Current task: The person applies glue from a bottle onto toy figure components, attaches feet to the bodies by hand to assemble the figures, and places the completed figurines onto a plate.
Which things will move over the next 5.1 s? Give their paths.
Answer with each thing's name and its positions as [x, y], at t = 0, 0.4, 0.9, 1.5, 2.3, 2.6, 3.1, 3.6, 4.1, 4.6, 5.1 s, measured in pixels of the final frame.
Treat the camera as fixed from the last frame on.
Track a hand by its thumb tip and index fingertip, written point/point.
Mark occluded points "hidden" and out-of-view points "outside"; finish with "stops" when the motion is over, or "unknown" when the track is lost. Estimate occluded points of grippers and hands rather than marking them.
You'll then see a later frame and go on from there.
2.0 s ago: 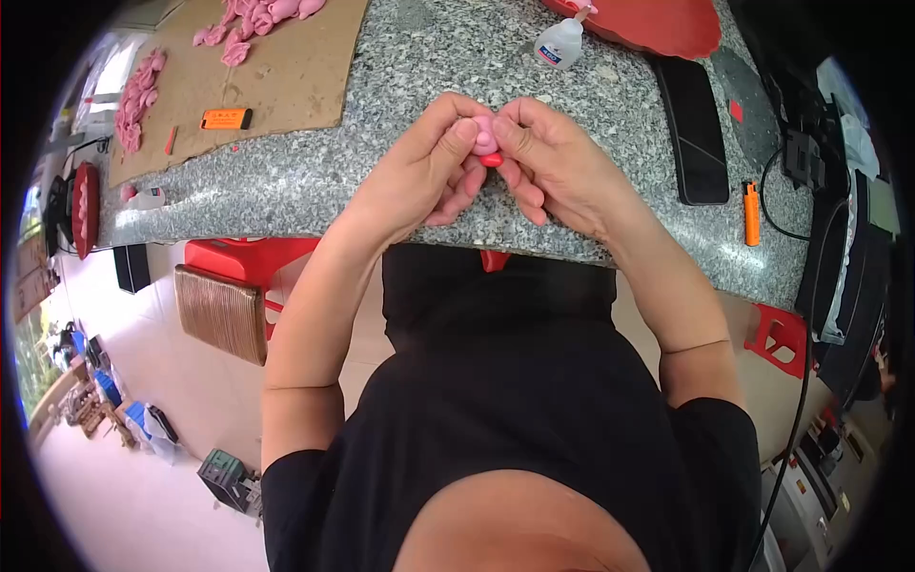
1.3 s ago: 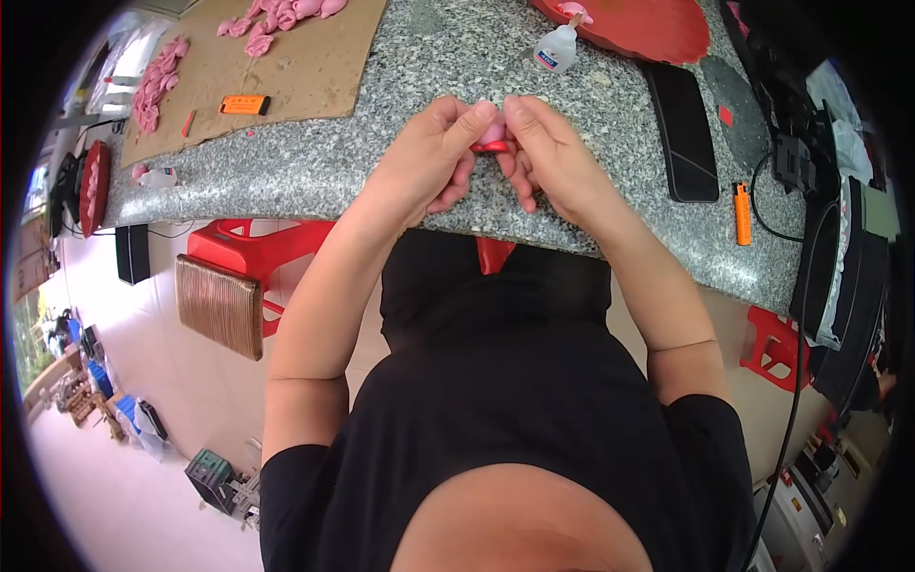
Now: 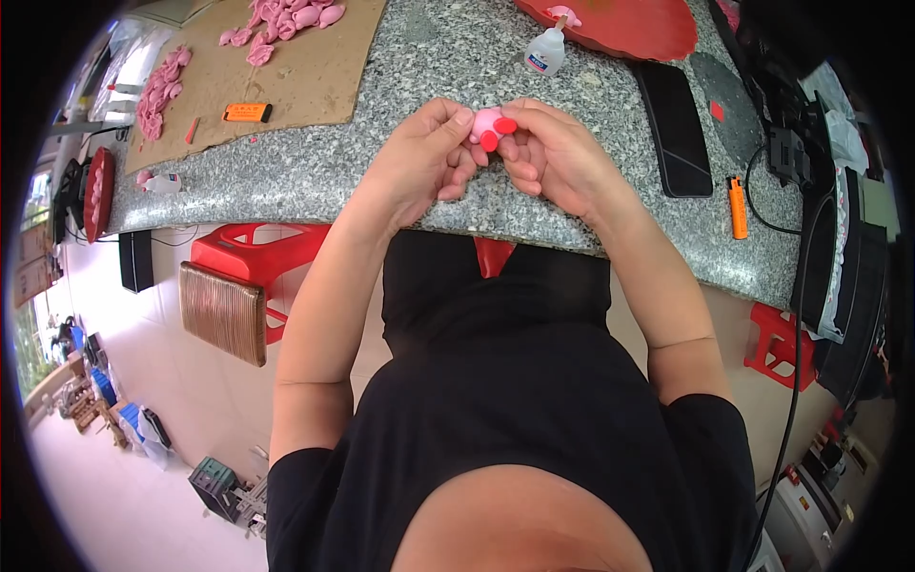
assembled pink figurine with red feet: [489, 127] [481, 123] [477, 133] [509, 127] [616, 31] stops
pink toy body half shell: hidden hidden hidden hidden hidden hidden [228, 114] [273, 146] [270, 138] hidden hidden
left hand: [463, 105]/[475, 126] [456, 102]/[476, 125] [459, 118]/[469, 131] [484, 141]/[480, 123] [201, 78]/[199, 74] [176, 89]/[176, 89] [228, 113]/[225, 104] [282, 159]/[272, 129] [281, 148]/[270, 121] [273, 134]/[258, 119] [257, 127]/[251, 111]
right hand: [512, 103]/[503, 125] [511, 111]/[497, 115] [495, 126]/[492, 125] [501, 124]/[497, 108] outside outside outside outside outside outside outside

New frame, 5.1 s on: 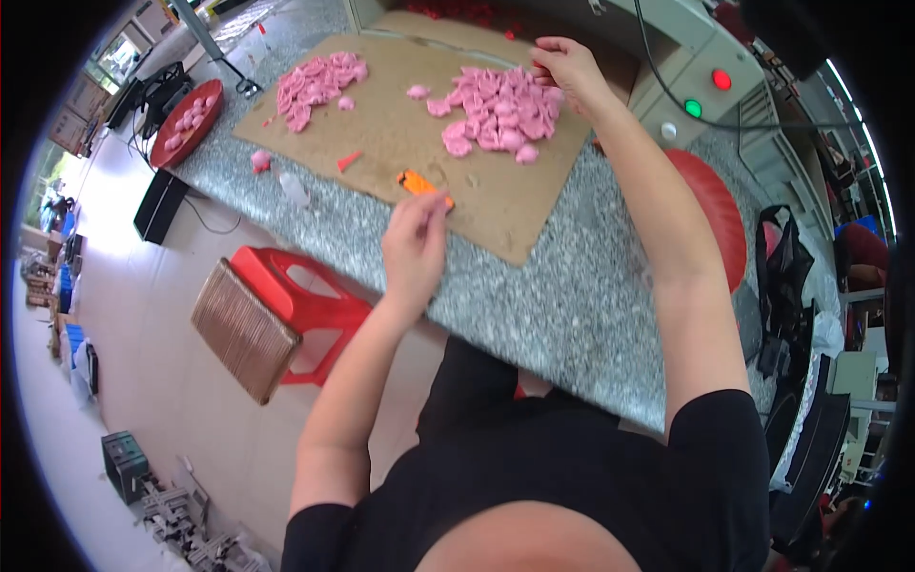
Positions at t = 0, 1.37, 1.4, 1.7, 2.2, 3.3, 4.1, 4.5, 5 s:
pink toy body half shell: hidden [580, 288] [580, 289] [590, 295] [590, 296] [589, 312] [594, 293] stops
red toy feet piece: [538, 61] [611, 283] [612, 285] [603, 304] [604, 302] [602, 309] [599, 284] stops
left hand: [441, 214]/[442, 195] [582, 285]/[583, 272] [582, 285]/[583, 272] [595, 293]/[597, 282] [599, 296]/[600, 281] [591, 294]/[603, 305] [595, 295]/[595, 281] stops
right hand: [531, 49]/[531, 47] [626, 286]/[614, 275] [628, 285]/[615, 276] [616, 292]/[601, 290] [616, 285]/[600, 282] [608, 314]/[595, 295] [606, 298]/[596, 290] [600, 305]/[595, 293] [601, 305]/[603, 293]

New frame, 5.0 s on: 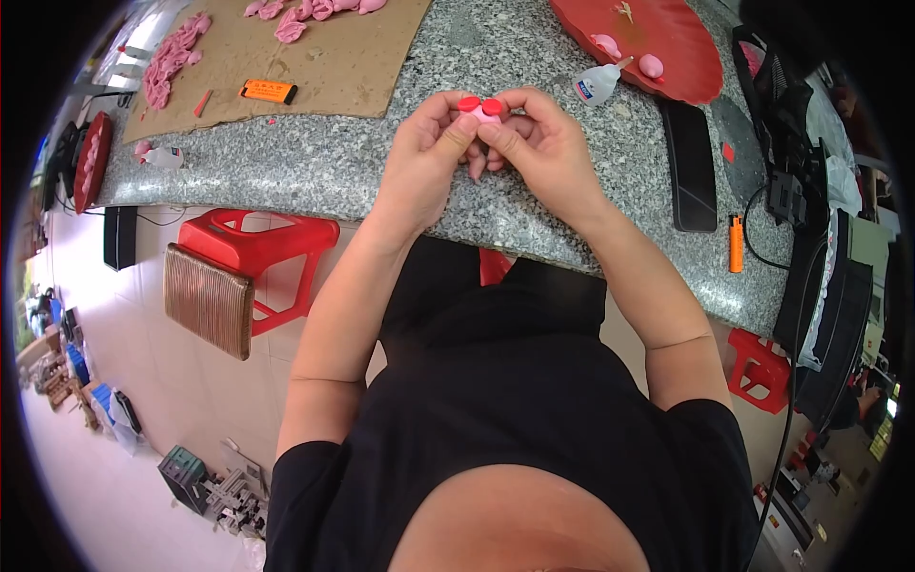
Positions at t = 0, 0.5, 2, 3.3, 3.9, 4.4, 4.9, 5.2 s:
pink toy body half shell: [480, 116] [482, 110] [478, 120] [459, 119] [462, 131] [483, 131] [451, 101] [472, 114]
red toy feet piece: [480, 106] [484, 101] [501, 116] [481, 110] [472, 120] [492, 112] [470, 96] [486, 103]
left hand: [476, 113]/[484, 102] [477, 112]/[477, 99] [481, 127]/[476, 97] [471, 118]/[462, 99] [463, 125]/[468, 107] [481, 129]/[475, 106] [459, 100]/[467, 94] [472, 113]/[483, 103]
right hand: [490, 124]/[492, 109] [495, 117]/[486, 103] [514, 111]/[493, 98] [491, 132]/[482, 117] [477, 140]/[479, 129] [495, 122]/[494, 116] [508, 107]/[500, 107] [497, 123]/[488, 106]

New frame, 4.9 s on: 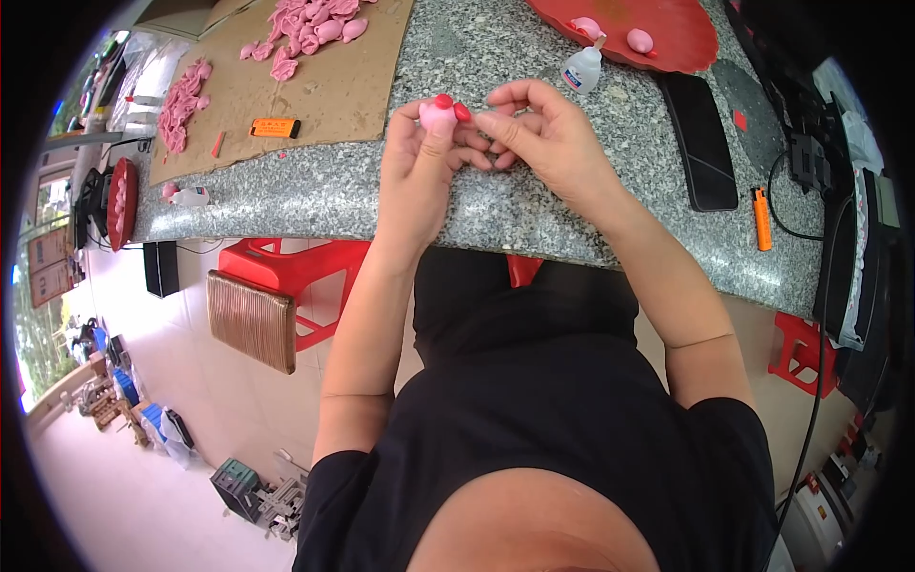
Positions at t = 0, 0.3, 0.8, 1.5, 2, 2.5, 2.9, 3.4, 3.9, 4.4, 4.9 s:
pink toy body half shell: [436, 116] [459, 125] [470, 131] [469, 132] [465, 124] [472, 120] [472, 123] [479, 125] stops
red toy feet piece: [453, 107] [470, 111] [475, 119] [480, 121] [449, 128] [452, 123] [455, 123] [462, 127] stops
translucent glue bottle with blue label: [582, 69] [582, 69] [582, 69] [582, 69] [582, 69] [605, 63] [582, 68] [566, 96] [562, 98] [560, 106] [553, 115]
left hand: [441, 114]/[452, 105] [456, 124]/[468, 111] [469, 128]/[471, 120] [470, 127]/[476, 127] [437, 115]/[464, 104] [428, 113]/[458, 100] [437, 115]/[467, 109] [438, 117]/[476, 107] [440, 117]/[476, 110] stops
right hand: [489, 112]/[486, 112] [481, 130]/[474, 114] [481, 136]/[478, 128] [482, 141]/[478, 132] [548, 117]/[582, 94] [603, 68]/[598, 36] [606, 63]/[591, 50] [566, 99]/[576, 69] [558, 103]/[568, 73] [536, 123]/[562, 84] [527, 137]/[557, 90]

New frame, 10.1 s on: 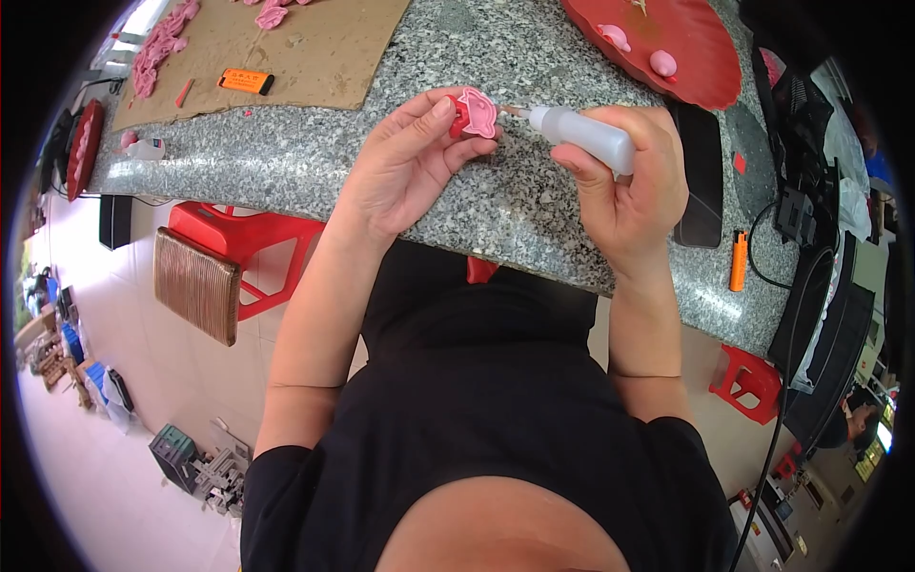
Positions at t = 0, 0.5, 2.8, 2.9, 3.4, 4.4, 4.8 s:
translucent glue bottle with blue label: [585, 136] hidden [583, 146] [582, 143] [583, 144] [574, 147] [571, 148]

